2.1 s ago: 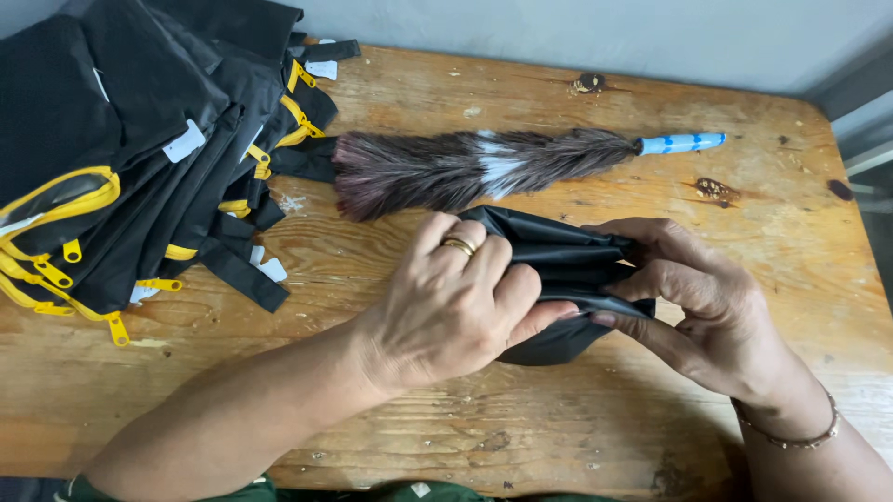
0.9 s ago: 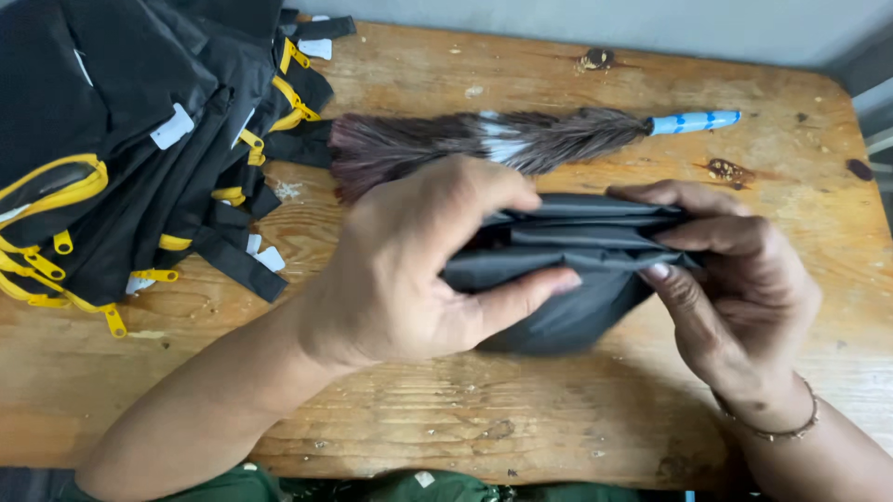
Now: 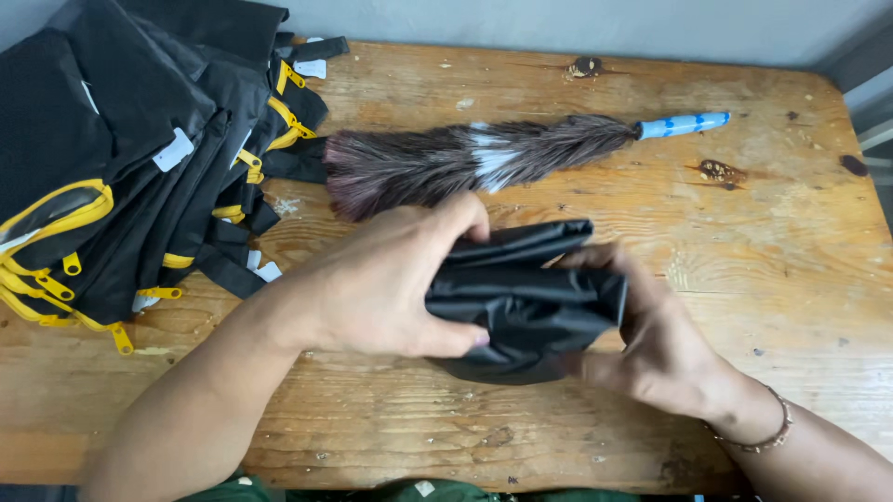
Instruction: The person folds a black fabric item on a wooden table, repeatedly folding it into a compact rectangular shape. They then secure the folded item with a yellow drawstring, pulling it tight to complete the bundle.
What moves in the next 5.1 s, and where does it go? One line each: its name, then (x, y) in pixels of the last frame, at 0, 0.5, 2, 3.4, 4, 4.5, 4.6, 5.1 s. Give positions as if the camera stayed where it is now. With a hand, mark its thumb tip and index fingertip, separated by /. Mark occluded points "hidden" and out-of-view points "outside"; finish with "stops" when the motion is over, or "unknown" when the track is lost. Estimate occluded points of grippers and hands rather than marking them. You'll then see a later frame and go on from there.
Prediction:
folded black fabric: (519, 300) (579, 310) (497, 298) (492, 288) (497, 291) (527, 322) (519, 358) (519, 330)
left hand: (479, 342)/(478, 251) (514, 361)/(533, 242) (505, 403)/(498, 237) (524, 379)/(517, 232) (540, 373)/(496, 240) (492, 406)/(472, 222) (488, 453)/(514, 285) (514, 395)/(512, 280)
right hand: (557, 369)/(569, 271) (611, 368)/(614, 235) (513, 392)/(518, 355) (474, 341)/(512, 216) (528, 268)/(572, 201) (560, 358)/(560, 247) (553, 386)/(533, 298) (533, 429)/(520, 352)

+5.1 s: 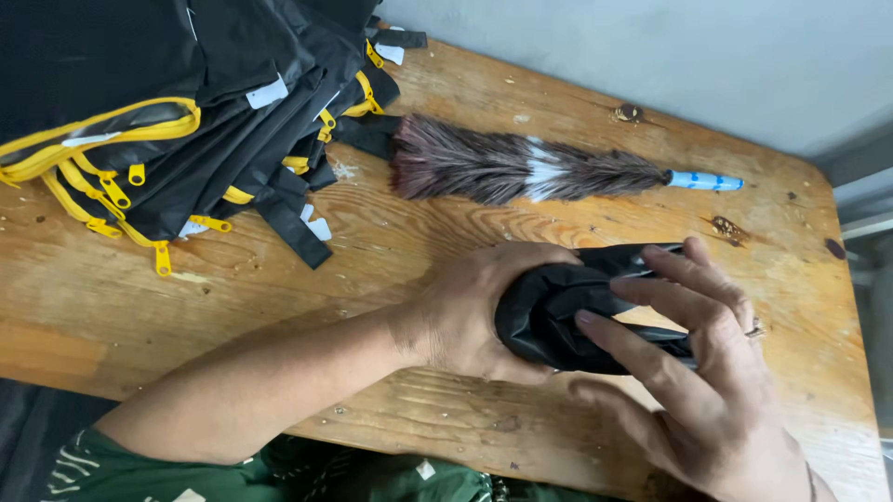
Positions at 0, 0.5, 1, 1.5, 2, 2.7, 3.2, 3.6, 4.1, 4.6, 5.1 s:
folded black fabric: (579, 310) (562, 317) (577, 303) (561, 300) (579, 309) (575, 317) (598, 283) (599, 300) (590, 318) (569, 289) (533, 320)
left hand: (555, 371)/(575, 268) (554, 376)/(580, 276) (545, 352)/(573, 263) (554, 344)/(573, 261) (549, 345)/(572, 262) (551, 403)/(554, 289) (554, 310)/(554, 233) (549, 338)/(563, 224) (553, 291)/(555, 257) (548, 279)/(535, 236) (523, 243)/(504, 235)
right hand: (581, 396)/(590, 322) (566, 343)/(557, 342) (600, 376)/(600, 304) (585, 346)/(579, 315) (610, 360)/(624, 261) (605, 372)/(610, 353) (651, 392)/(657, 205) (641, 326)/(633, 259) (600, 381)/(615, 241) (604, 306)/(624, 229) (577, 239)/(566, 225)

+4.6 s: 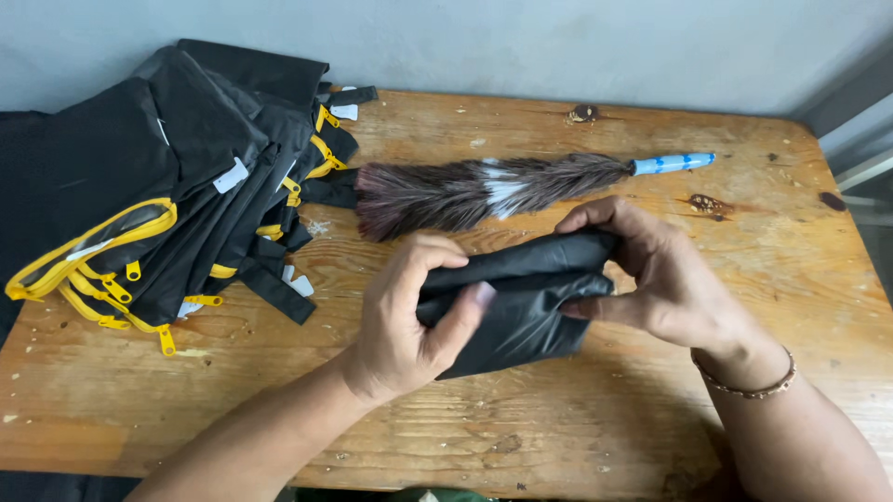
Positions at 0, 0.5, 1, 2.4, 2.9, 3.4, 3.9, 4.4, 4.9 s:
folded black fabric: (516, 304) (512, 336) (494, 341) (498, 344) (492, 342) (510, 333) (515, 330) (524, 346) (525, 288)
left hand: (482, 302)/(465, 263) (485, 263)/(470, 259) (475, 265)/(476, 258) (534, 392)/(511, 261) (539, 394)/(510, 272) (544, 394)/(503, 267) (559, 392)/(504, 274) (526, 409)/(517, 257) (515, 347)/(484, 249)
right hand: (565, 312)/(566, 235) (537, 250)/(530, 236) (481, 339)/(485, 247) (481, 324)/(499, 241) (479, 331)/(510, 231) (515, 296)/(547, 268) (521, 327)/(524, 257) (597, 366)/(541, 317) (555, 360)/(553, 273)

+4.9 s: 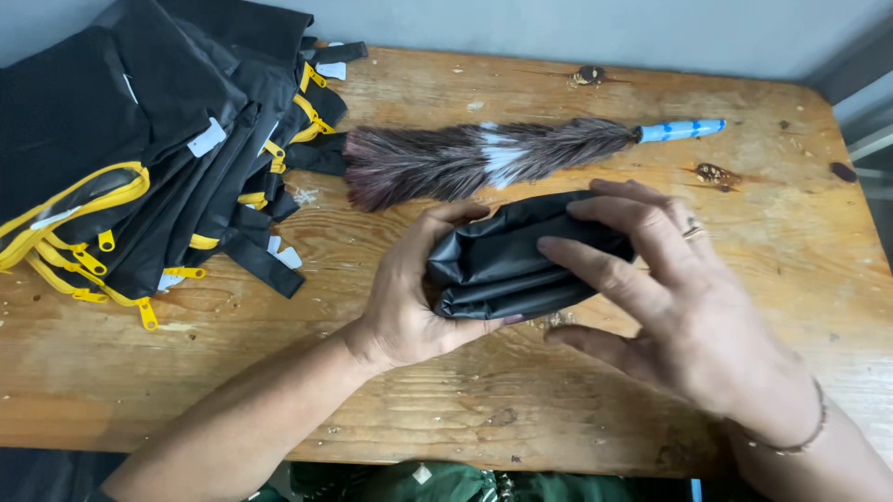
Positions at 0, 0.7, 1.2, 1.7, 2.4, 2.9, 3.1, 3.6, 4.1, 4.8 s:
folded black fabric: (523, 258) (509, 250) (522, 256) (528, 258) (498, 325) (492, 324) (502, 327) (500, 316) stops
left hand: (512, 320)/(480, 216) (504, 318)/(458, 200) (509, 317)/(477, 250) (512, 304)/(474, 253) (485, 262)/(463, 236) (474, 269)/(459, 245) (554, 350)/(535, 239) (553, 398)/(559, 266) (552, 403)/(557, 272) (547, 363)/(555, 269)
right hand: (554, 333)/(555, 241) (535, 290)/(550, 227) (556, 310)/(564, 244) (556, 279)/(572, 232) (504, 290)/(518, 210) (529, 412)/(486, 280) (523, 413)/(480, 281) (537, 432)/(543, 289) (545, 381)/(543, 304) (565, 363)/(547, 327)

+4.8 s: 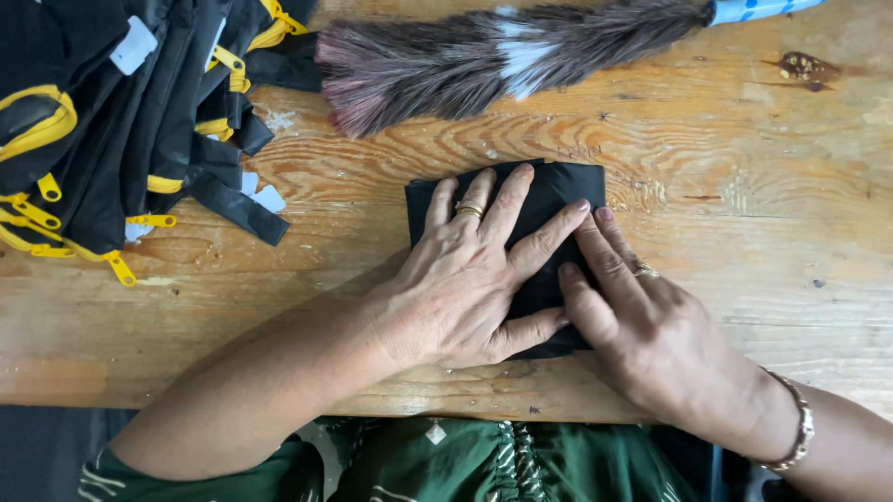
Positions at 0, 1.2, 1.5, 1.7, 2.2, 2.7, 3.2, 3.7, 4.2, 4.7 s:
folded black fabric: (511, 261) (511, 258) (509, 257) (506, 255) (507, 264) (509, 291) (507, 293) (501, 287) (538, 290) (530, 295)
left hand: (570, 316)/(584, 203) (567, 327)/(527, 178) (566, 331)/(529, 181) (561, 331)/(537, 185) (561, 330)/(533, 189) (530, 373)/(504, 199) (517, 347)/(472, 172) (473, 226)/(427, 241) (511, 204)/(498, 192) (44, 140)/(53, 114)
right hand: (591, 314)/(572, 273) (519, 302)/(534, 155) (505, 302)/(526, 154) (503, 304)/(527, 160) (507, 292)/(529, 167) (518, 307)/(558, 179) (463, 337)/(475, 210) (492, 318)/(480, 209) (492, 276)/(521, 251) (499, 268)/(513, 247)

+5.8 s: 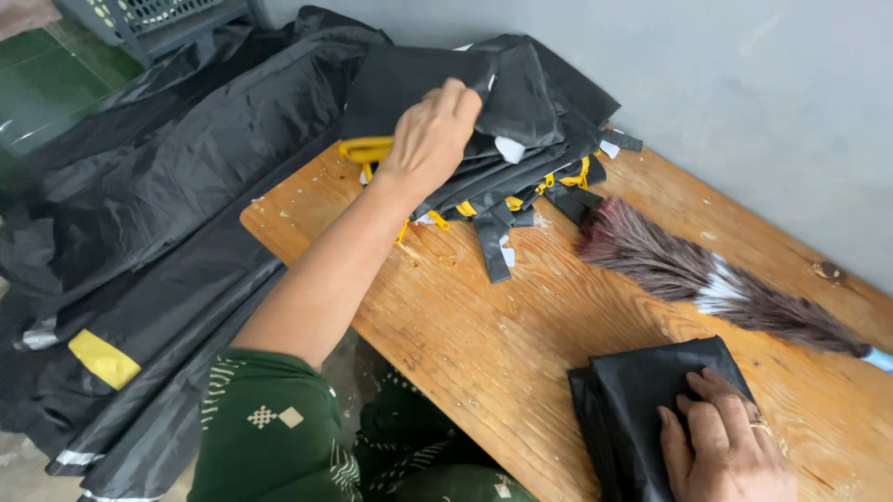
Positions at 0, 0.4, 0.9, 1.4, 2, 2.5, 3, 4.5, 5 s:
folded black fabric: (663, 432) (665, 432) (671, 437) (671, 443) (694, 447) (681, 493) (652, 491) outside (655, 501)
black pouch with yellow zipper: (412, 95) (493, 92) (604, 206) (642, 293) (604, 260) (598, 262) (554, 323) (559, 315) (574, 315)
left hand: (454, 111)/(462, 116) (437, 50)/(459, 5) (591, 201)/(588, 179) (554, 269)/(568, 255) (596, 294)/(600, 304) (629, 323)/(628, 320) (631, 369)/(629, 376) (589, 436)/(545, 412) (554, 434)/(547, 436)
right hand: (666, 403)/(681, 402) (665, 407)/(681, 400) (664, 408)/(680, 402) (663, 419)/(685, 418) (702, 432)/(812, 352) outside/(706, 388) outside/(673, 409) (651, 459)/(691, 432) (658, 441)/(697, 427)

